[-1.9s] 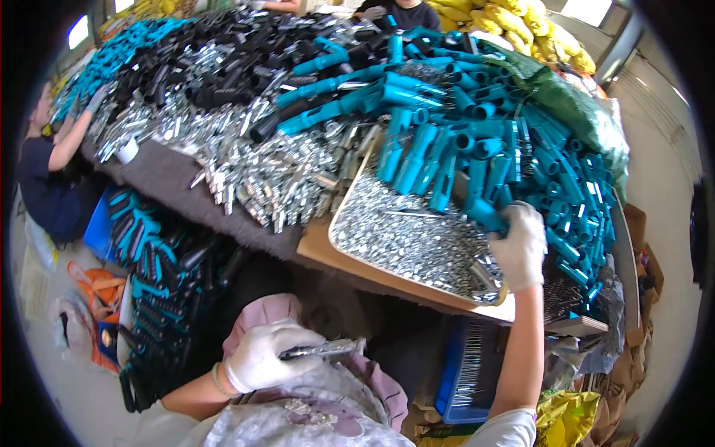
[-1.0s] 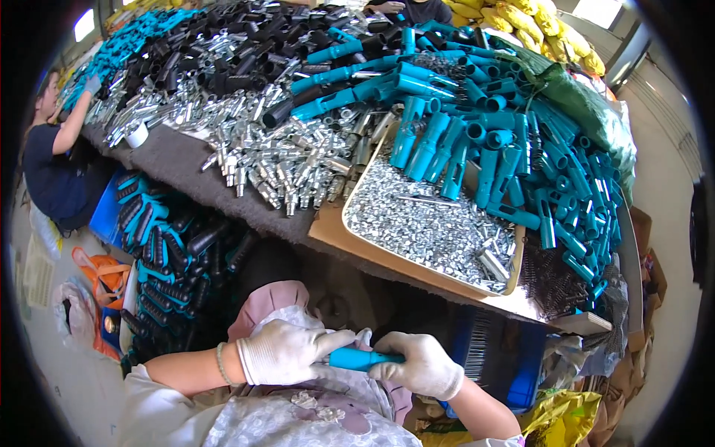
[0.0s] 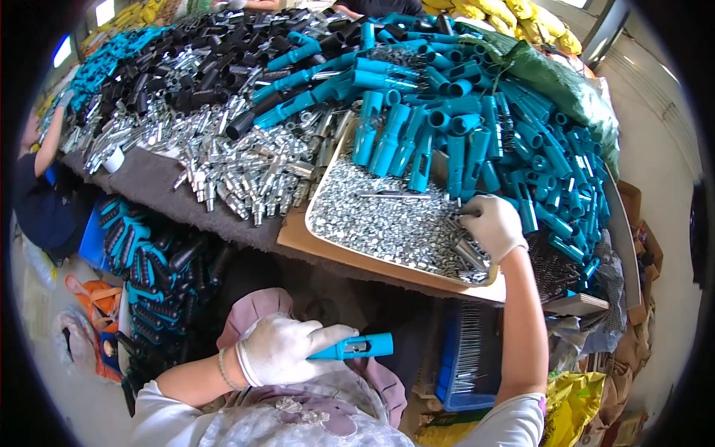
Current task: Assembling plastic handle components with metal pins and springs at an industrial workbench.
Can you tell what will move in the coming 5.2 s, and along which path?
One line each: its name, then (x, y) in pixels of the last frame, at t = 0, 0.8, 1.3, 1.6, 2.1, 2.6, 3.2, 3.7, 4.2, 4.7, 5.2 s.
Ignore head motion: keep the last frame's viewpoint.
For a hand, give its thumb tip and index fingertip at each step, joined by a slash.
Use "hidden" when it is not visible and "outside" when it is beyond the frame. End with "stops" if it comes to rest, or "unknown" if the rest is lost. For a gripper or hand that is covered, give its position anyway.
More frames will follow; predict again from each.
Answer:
teal slotted plastic housing: (353, 348) (328, 335) (315, 336) (319, 349) (342, 344) (341, 345) (334, 336) (321, 340) (328, 333) (332, 326) (297, 271)
steel tube shaft: (356, 348) (332, 333) (335, 337) (337, 340) (341, 344) (340, 345) (333, 337) (336, 334) (340, 330) (337, 326) (295, 274)
left hand: (338, 367)/(348, 333) (316, 350)/(314, 327) (321, 352)/(318, 322) (320, 362)/(319, 332) (317, 356)/(333, 328) (317, 357)/(331, 329) (314, 345)/(325, 319) (312, 334)/(332, 294) (323, 347)/(331, 308) (315, 342)/(320, 314) (290, 308)/(290, 277)
right hand: (466, 217)/(468, 211) (385, 302)/(382, 297) (335, 344)/(335, 332) (335, 350)/(346, 338) (412, 233)/(420, 230) (405, 219)/(411, 215) (362, 290)/(364, 281) (323, 325)/(338, 318) (355, 321)/(353, 305) (415, 223)/(422, 220) (306, 296)/(310, 289)

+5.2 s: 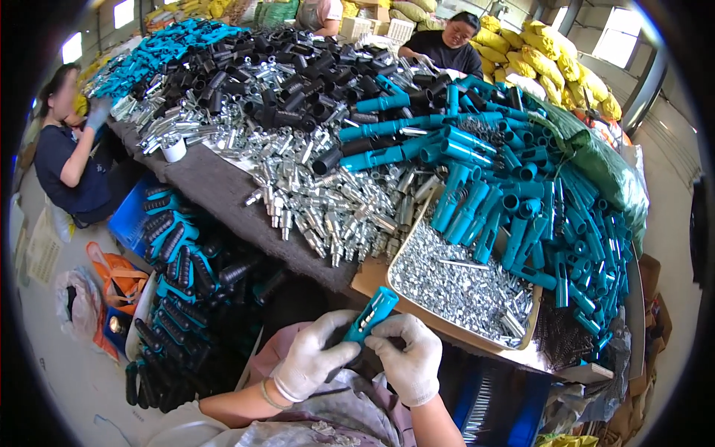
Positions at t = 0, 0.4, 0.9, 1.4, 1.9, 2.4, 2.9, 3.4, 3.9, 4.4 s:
teal slotted plastic housing: (370, 317) (340, 305) (289, 290) (342, 327) (368, 371) (370, 385) (377, 370) (387, 372) stops
steel tube shaft: (368, 320) (326, 333) (274, 347) (295, 367) (319, 387) (344, 407) hidden hidden hidden hidden
black plastic grip sleeve: hidden hidden hidden (386, 320) (413, 343) (391, 362) (370, 374) (379, 377) stops
left hand: (358, 350)/(359, 321) (324, 338)/(329, 309) (272, 304)/(294, 290) (326, 354)/(337, 329) (358, 387)/(365, 363) (370, 382)/(378, 372) (377, 393)/(360, 381) (388, 394)/(367, 387) (384, 389)/(366, 382) (386, 391)/(372, 385)
right hand: (373, 341)/(380, 336) (319, 321)/(330, 300) (334, 171)/(338, 156) (378, 348)/(389, 293) (396, 367)/(417, 312) (411, 360)/(409, 330) (512, 348)/(517, 340) (538, 301)/(539, 300) (567, 294)/(573, 291) (529, 290)/(537, 286)

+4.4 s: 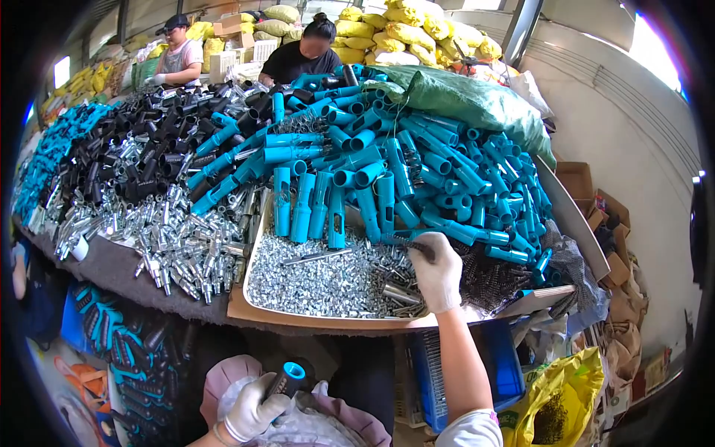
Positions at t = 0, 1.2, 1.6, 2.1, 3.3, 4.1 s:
teal slotted plastic housing: (288, 379) (253, 346) (220, 326) hidden (241, 397) (252, 420)
black plastic grip sleeve: (284, 386) (246, 351) (213, 331) hidden (243, 397) (266, 418)
dark coil spring: (404, 242) (275, 334) hidden hidden (277, 383) hidden
teal and black pistol handle: hidden hidden hidden (320, 86) (311, 357) (333, 374)
left hand: (289, 400)/(288, 397) (256, 367)/(248, 340) (222, 344)/(215, 321) (218, 329)/(213, 315) (255, 416)/(236, 389) (260, 434)/(258, 425)
right hand: (414, 252)/(421, 244) (329, 91)/(332, 94) (346, 89)/(347, 89) (328, 92)/(332, 85) (313, 373)/(321, 322) (317, 407)/(292, 412)

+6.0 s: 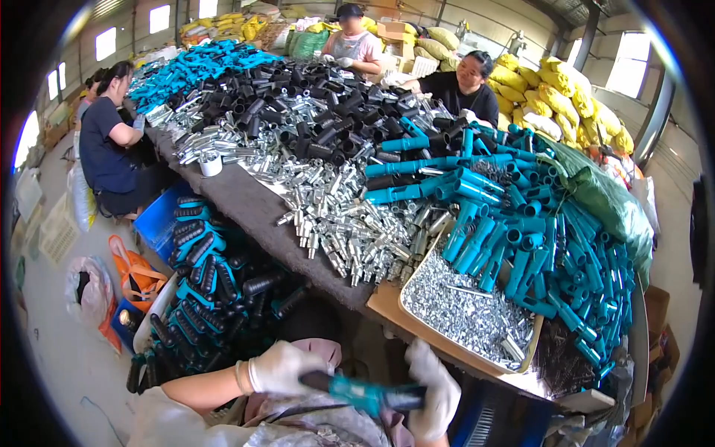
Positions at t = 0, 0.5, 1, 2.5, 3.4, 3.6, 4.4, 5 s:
teal slotted plastic housing: (315, 381) (316, 387) (376, 368) (390, 384) (381, 398) (389, 400) (413, 395) (363, 395)
steel tube shaft: hidden hidden (393, 328) (416, 348) (403, 364) (411, 368) (439, 368) (347, 377)
black plastic grip sleeve: (317, 381) (329, 387) (366, 395) (374, 410) (366, 419) (374, 420) (393, 414) hidden
teal and black pistol handle: (393, 398) (391, 396) (352, 425) (355, 437) (351, 437) (354, 436) (371, 431) (426, 423)
thin metal rod tool: (467, 292) (467, 292) (467, 292) (353, 355) (352, 413) (368, 399) (458, 299) (458, 299)
left hand: (322, 388)/(331, 368) (320, 388)/(320, 378) (309, 251)/(309, 239) (340, 358)/(342, 365) (344, 418)/(341, 418) (349, 413)/(344, 417) (294, 216)/(300, 203) (330, 368)/(339, 357)
right hand: (424, 386)/(400, 378) (431, 368)/(407, 370) (363, 386)/(354, 377) (406, 399)/(363, 388) (346, 418)/(373, 389) (350, 414)/(377, 393) (391, 398)/(397, 383) (343, 393)/(355, 365)

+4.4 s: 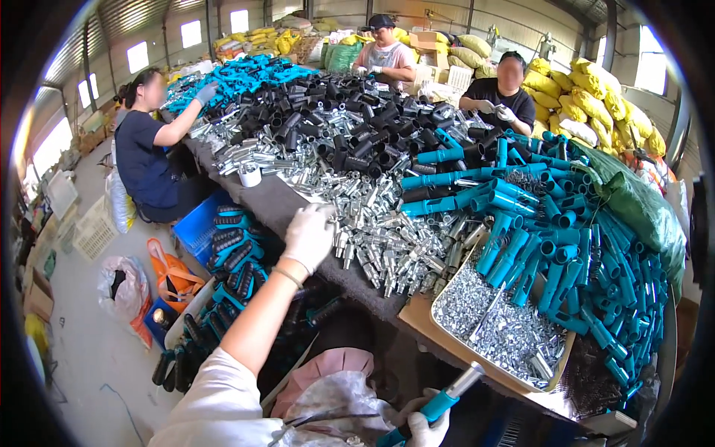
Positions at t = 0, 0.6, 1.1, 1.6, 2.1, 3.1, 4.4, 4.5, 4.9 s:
teal slotted plastic housing: (437, 407) (387, 404) hidden hidden hidden hidden hidden hidden hidden
steel tube shaft: (465, 381) (374, 386) hidden hidden hidden hidden hidden hidden hidden
teal and black pistol handle: (390, 439) (446, 436) (472, 435) (483, 433) (486, 437) (440, 428) (457, 425) (448, 425) (415, 422)
steel socket fitting: hidden (353, 365) (359, 379) (364, 391) (369, 402) hidden hidden hidden hidden
left hand: (332, 228)/(338, 216) (357, 375)/(367, 365) (355, 409)/(367, 401) (360, 402)/(368, 402) (359, 396)/(364, 399) (428, 408)/(442, 400) (422, 432)/(425, 430) (415, 442)/(407, 446) (432, 437)/outside
right hand: (414, 408)/(422, 394) (368, 401)/(383, 374) (368, 426)/(374, 410) (374, 421)/(377, 405) (375, 421)/(384, 402) (375, 397)/(381, 391) (375, 413)/(379, 399) (356, 434)/(359, 409) (371, 425)/(373, 402)

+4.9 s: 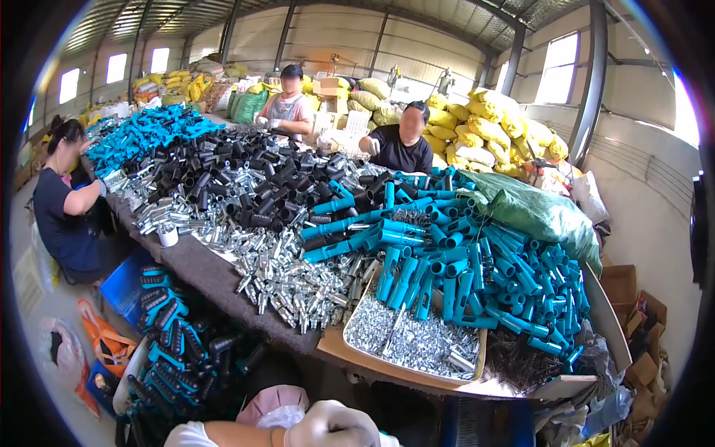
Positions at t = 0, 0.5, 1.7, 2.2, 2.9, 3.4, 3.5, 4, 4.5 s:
teal slotted plastic housing: hidden (401, 420) hidden hidden hidden hidden (253, 388) hidden hidden
teal and black pistol handle: (359, 432) (323, 436) hidden hidden hidden (274, 398) (216, 376) (95, 374) (131, 388)
left hand: (372, 432)/(372, 444) (329, 443)/(340, 423) (337, 420)/(333, 408) (336, 426)/(334, 418) (338, 425)/(335, 423) (280, 413)/(284, 390) (209, 403)/(209, 371) (104, 382)/(95, 372) (139, 412)/(128, 388)
right hand: (322, 444)/(316, 423) (463, 386)/(446, 392) (335, 381)/(330, 384) (330, 398)/(333, 394) (335, 400)/(339, 393) (374, 418)/(373, 415) (379, 419)/(376, 415) (375, 410)/(367, 408) (349, 417)/(344, 416)

